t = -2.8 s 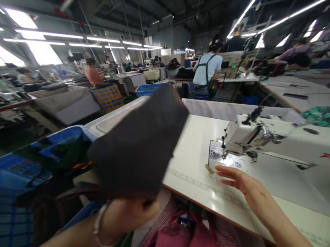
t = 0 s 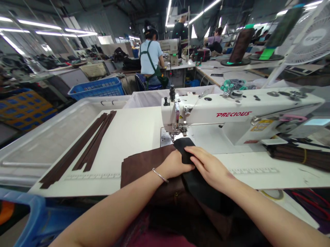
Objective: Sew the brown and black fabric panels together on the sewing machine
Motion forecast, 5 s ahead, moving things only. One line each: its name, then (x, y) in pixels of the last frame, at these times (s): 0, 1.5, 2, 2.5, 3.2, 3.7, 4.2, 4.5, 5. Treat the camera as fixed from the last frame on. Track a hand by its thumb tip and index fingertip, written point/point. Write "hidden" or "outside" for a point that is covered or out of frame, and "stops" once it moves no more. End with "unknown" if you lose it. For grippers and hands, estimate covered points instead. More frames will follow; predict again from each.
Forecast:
brown and black fabric panel: (178, 187) (192, 160) (183, 162) (183, 162) (183, 162) (183, 162) (210, 174) (208, 171) (201, 168)
brown fabric strip: hidden hidden (98, 138) (112, 154) (169, 189) (164, 184) (176, 190) (179, 186) (175, 179)
left hand: (193, 166)/(192, 157) (167, 161)/(169, 151) (99, 144)/(96, 143) (117, 146)/(117, 151) (163, 166)/(171, 159) (160, 176)/(171, 167) (170, 164)/(175, 155) (171, 163)/(176, 155) (166, 159)/(173, 152)

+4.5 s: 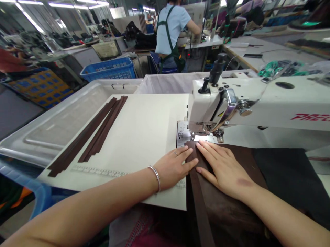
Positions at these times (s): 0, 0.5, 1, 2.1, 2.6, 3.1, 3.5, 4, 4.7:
brown and black fabric panel: (247, 196) (237, 189) (238, 192) (240, 190) (250, 193) (237, 197) (241, 204) (255, 217) (266, 219)
brown fabric strip: (199, 202) (194, 192) (197, 191) (200, 194) (196, 201) (189, 197) (189, 197) (207, 242) (202, 238)
left hand: (189, 170)/(197, 160) (184, 164)/(193, 155) (187, 161)/(196, 152) (191, 159)/(198, 152) (188, 185)/(197, 169) unknown
right hand: (201, 168)/(199, 146) (202, 169)/(200, 146) (205, 166)/(204, 143) (204, 163)/(204, 140) (231, 174)/(226, 153) (314, 197)/(322, 201) (323, 189)/(314, 188) (318, 169)/(318, 165) outside

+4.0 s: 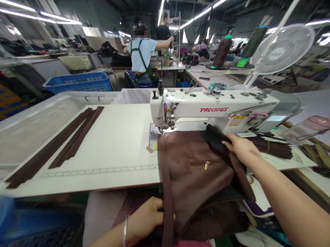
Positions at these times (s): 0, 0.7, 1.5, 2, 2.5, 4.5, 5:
brown and black fabric panel: (199, 175) (200, 170) (198, 170) (197, 162) (193, 157) (199, 155) (202, 154)
brown fabric strip: (168, 196) (167, 198) (156, 152) (165, 181) (167, 175) hidden hidden
left hand: (180, 228)/(177, 231) (171, 207)/(162, 198) (164, 169)/(164, 171) (162, 178)/(168, 169) (161, 162)/(166, 155) (157, 147)/(156, 133) (228, 198)/(215, 169)
right hand: (225, 140)/(228, 139) (189, 217)/(171, 207) (187, 214)/(171, 206) unknown

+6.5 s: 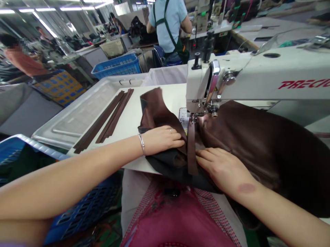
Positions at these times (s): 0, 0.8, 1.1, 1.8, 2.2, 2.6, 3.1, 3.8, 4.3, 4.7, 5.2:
brown and black fabric panel: (237, 151) (229, 148) (226, 147) (225, 146) (225, 144) (225, 136) (223, 133) (227, 134) (231, 133) (230, 134) (230, 130)
brown fabric strip: (191, 145) (192, 136) (191, 137) (193, 137) (192, 145) (192, 138) (194, 134) (192, 125) (191, 123) (189, 125) (189, 125)
left hand: (176, 147)/(185, 146) (194, 147)/(185, 155) (193, 146)/(184, 153) (195, 152)/(188, 156) (190, 161)/(194, 156) (191, 151)/(193, 147) (191, 138)/(193, 135) (190, 129)/(191, 126) (188, 129)/(189, 129) (188, 128)/(192, 127) (189, 129)/(194, 126)
right hand: (203, 164)/(195, 162) (203, 171)/(192, 160) (204, 171)/(193, 162) (206, 169)/(197, 162) (208, 165)/(197, 155) (208, 155)/(196, 146) (209, 139)/(196, 133) (199, 128)/(195, 127) stops

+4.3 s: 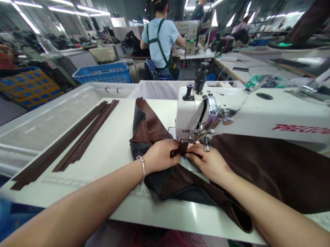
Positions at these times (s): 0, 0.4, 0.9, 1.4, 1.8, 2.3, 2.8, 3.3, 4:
brown and black fabric panel: (224, 165) (223, 165) (222, 159) (223, 166) (216, 169) (216, 167) (204, 160) (205, 159) (209, 166)
brown fabric strip: (181, 148) (179, 151) (179, 151) (183, 154) (180, 153) (180, 158) (183, 151) (183, 149) (183, 162)
left hand: (178, 155)/(179, 155) (177, 155)/(183, 152) (179, 155)/(185, 151) (184, 153)/(182, 155) (181, 159)/(177, 152) (182, 166)/(182, 157) (186, 154)/(179, 159) (188, 154)/(178, 158) (181, 169)/(183, 166)
right hand: (189, 154)/(184, 152) (188, 155)/(183, 152) (188, 156)/(184, 153) (187, 162)/(184, 157) (189, 171)/(184, 170) (191, 176)/(183, 172) (193, 177)/(183, 174) (191, 178)/(182, 174) (195, 172)/(186, 164)

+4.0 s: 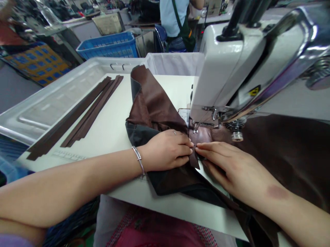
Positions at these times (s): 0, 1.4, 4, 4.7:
brown and black fabric panel: (227, 158) (224, 154) (190, 162) (189, 161)
brown fabric strip: (193, 150) (195, 139) stops
left hand: (191, 158)/(193, 154) (190, 142)/(192, 143) (191, 146)/(197, 139) (191, 144)/(195, 138)
right hand: (207, 162)/(197, 153) (206, 149)/(197, 139) (209, 140)/(203, 138) (209, 139)/(201, 135)

